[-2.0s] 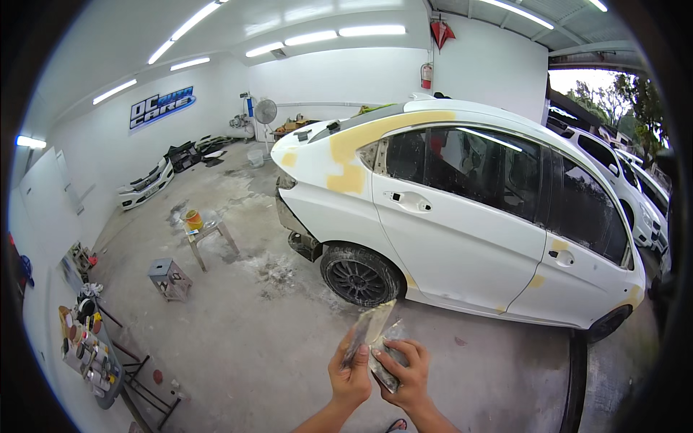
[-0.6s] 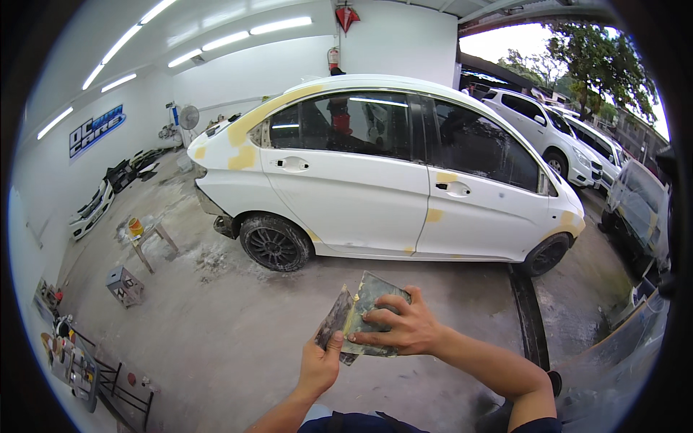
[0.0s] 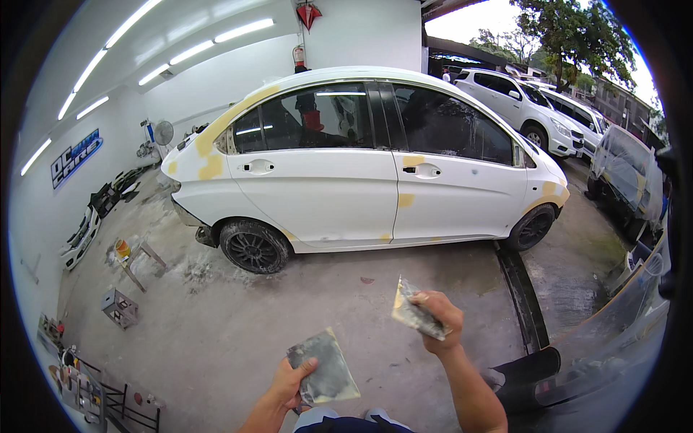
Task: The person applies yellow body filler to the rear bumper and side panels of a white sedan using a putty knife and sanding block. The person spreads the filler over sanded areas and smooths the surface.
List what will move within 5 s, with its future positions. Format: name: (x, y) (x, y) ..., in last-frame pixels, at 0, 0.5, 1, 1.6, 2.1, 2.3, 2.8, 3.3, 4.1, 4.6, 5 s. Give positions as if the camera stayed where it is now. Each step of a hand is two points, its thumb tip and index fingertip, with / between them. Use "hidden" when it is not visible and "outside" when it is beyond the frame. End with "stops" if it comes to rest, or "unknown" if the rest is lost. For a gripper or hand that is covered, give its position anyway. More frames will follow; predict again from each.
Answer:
metal putty spreader: (324, 369) (352, 328) (268, 261) (342, 231) (369, 237) (361, 247) (369, 235) (369, 235) (380, 180) (343, 166) (368, 184)
metal putty spreader: (417, 311) (372, 310) (376, 312) (356, 253) (426, 216) (426, 210) (428, 211) (432, 213) (417, 208) (363, 191) (376, 201)
left hand: (314, 357)/(320, 352) (337, 314)/(344, 310) (253, 259)/(261, 251) (342, 236)/(344, 224) (369, 233)/(366, 243) (361, 242)/(359, 250) (369, 230)/(366, 238) (369, 229)/(367, 240) (373, 176)/(366, 179) (343, 174)/(325, 168) (354, 195)/(349, 184)
right hand: (404, 327)/(416, 301) (366, 310)/(353, 314) (370, 322)/(382, 300) (353, 264)/(353, 243) (426, 216)/(432, 212) (423, 213)/(429, 205) (426, 215)/(428, 204) (427, 217)/(428, 208) (421, 213)/(413, 205) (358, 204)/(357, 184) (364, 216)/(366, 193)

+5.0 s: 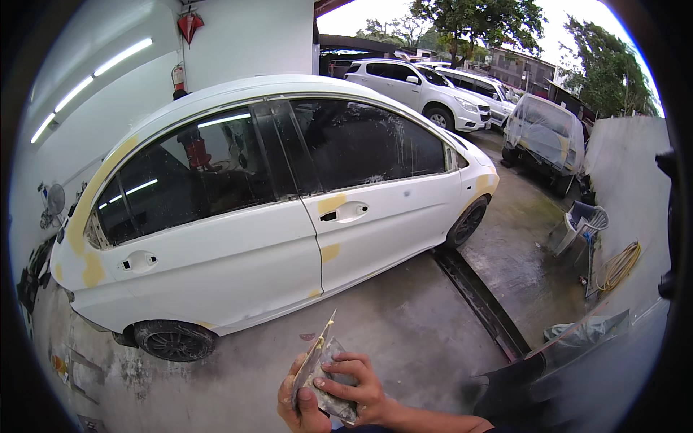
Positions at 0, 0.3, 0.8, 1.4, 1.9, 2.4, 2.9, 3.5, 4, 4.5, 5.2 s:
metal putty spreader: (310, 357) (368, 383) (450, 390) (424, 424) outside hidden outside hidden hidden outside outside
metal putty spreader: (335, 382) (410, 370) (495, 325) (453, 405) outside outside outside hidden outside outside outside
left hand: (299, 394)/(277, 365) (368, 403)/(352, 374) (450, 383)/(437, 373) (428, 432)/(424, 411) outside unknown
right hand: (327, 409)/(316, 381) (398, 401)/(392, 385) (496, 330)/(492, 322) (461, 408)/(446, 398) unknown

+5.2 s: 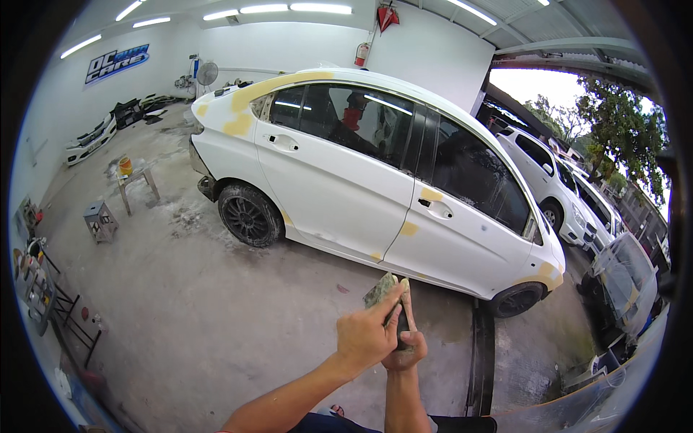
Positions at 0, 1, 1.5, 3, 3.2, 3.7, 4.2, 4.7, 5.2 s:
metal putty spreader: (403, 309) (355, 323) (400, 339) (389, 362) (404, 349) (330, 362) (377, 363) (369, 356) (296, 315)
metal putty spreader: (383, 297) (366, 303) (394, 306) (427, 317) (425, 306) (347, 356) (408, 314) (390, 316) (358, 331)
left hand: (401, 321)/(406, 296) (370, 347)/(371, 318) (406, 348)/(412, 318) (393, 384)/(406, 355) (401, 395)/(420, 359) (381, 415)/(408, 398) (382, 407)/(411, 383) (377, 371)/(386, 338) (313, 348)/(306, 310)
right hand: (412, 333)/(402, 282) (375, 326)/(362, 303) (429, 335)/(398, 308) (446, 351)/(420, 316) (432, 362)/(416, 309) (418, 381)/(345, 336) (454, 352)/(402, 306) (389, 375)/(405, 314) (379, 370)/(381, 309)

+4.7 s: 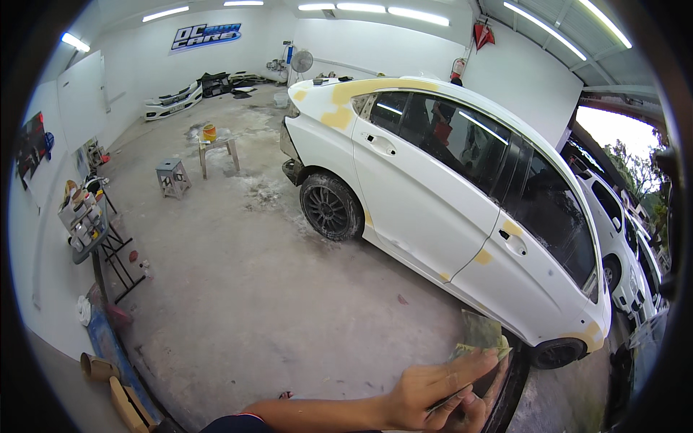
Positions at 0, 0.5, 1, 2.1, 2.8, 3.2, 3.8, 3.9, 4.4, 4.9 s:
metal putty spreader: (468, 373) (406, 324) (379, 386) outside outside outside outside outside outside outside
metal putty spreader: (483, 340) (444, 348) (405, 386) hidden outside outside outside outside outside outside
left hand: (469, 389)/(490, 360) (410, 357)/(421, 321) (378, 400)/(395, 374) outside outside outside outside outside/(241, 431) outside outside
right hand: (471, 394)/(492, 341) (455, 388)/(468, 332) (394, 409)/(401, 345) unknown

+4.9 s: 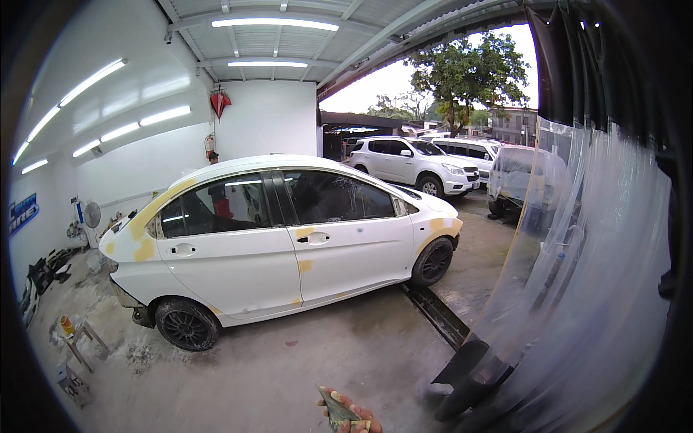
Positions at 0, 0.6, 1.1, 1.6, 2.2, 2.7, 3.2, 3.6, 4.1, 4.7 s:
metal putty spreader: (334, 416) (265, 388) (225, 415) outside outside (241, 427) (187, 394) outside outside (123, 375)
metal putty spreader: (344, 411) (355, 402) outside (234, 410) (311, 422) outside outside (245, 415) (161, 412) (137, 361)
left hand: outside/(364, 432) (237, 376)/(240, 371) (210, 411)/(223, 394) (221, 412)/(245, 401) outside (249, 432)/(241, 427) (187, 397)/(180, 381) outside/(238, 425) outside/(141, 413) (124, 379)/(111, 358)
right hand: (345, 409)/(334, 390) (380, 404)/(370, 384) outside (248, 431)/(228, 409) (308, 417)/(293, 431) (291, 428)/(292, 417) outside/(241, 424) (248, 403)/(232, 405) (158, 428)/(163, 409) (138, 367)/(140, 367)

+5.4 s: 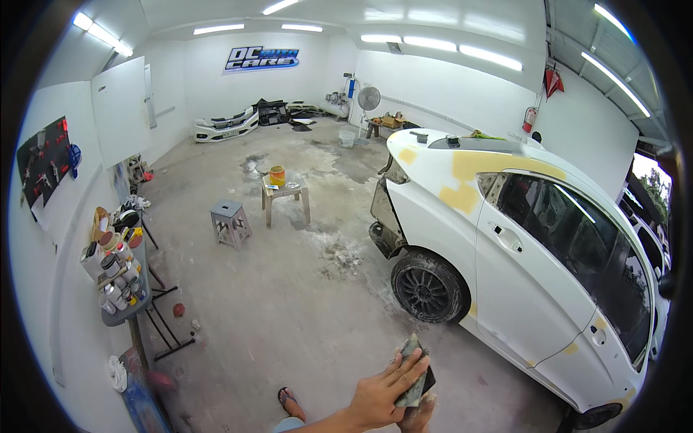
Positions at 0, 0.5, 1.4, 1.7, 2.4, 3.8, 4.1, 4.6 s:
metal putty spreader: (412, 382) (255, 239) (247, 256) (293, 226) (340, 214) hidden (243, 141) (222, 191)
metal putty spreader: (415, 356) (280, 308) (257, 243) (308, 218) (361, 210) hidden (282, 189) (220, 201)
left hand: (415, 397)/(424, 365) (252, 244)/(256, 220) (251, 266)/(260, 239) (293, 232)/(302, 211) (339, 213)/(351, 204) (276, 195)/(289, 183) (244, 144)/(246, 133) (216, 186)/(225, 185)
right hand: (449, 395)/(419, 358) (267, 302)/(274, 277) (280, 235)/(253, 234) (318, 220)/(303, 224) (365, 212)/(362, 210) (288, 211)/(308, 210) (272, 197)/(280, 187) (229, 206)/(213, 191)

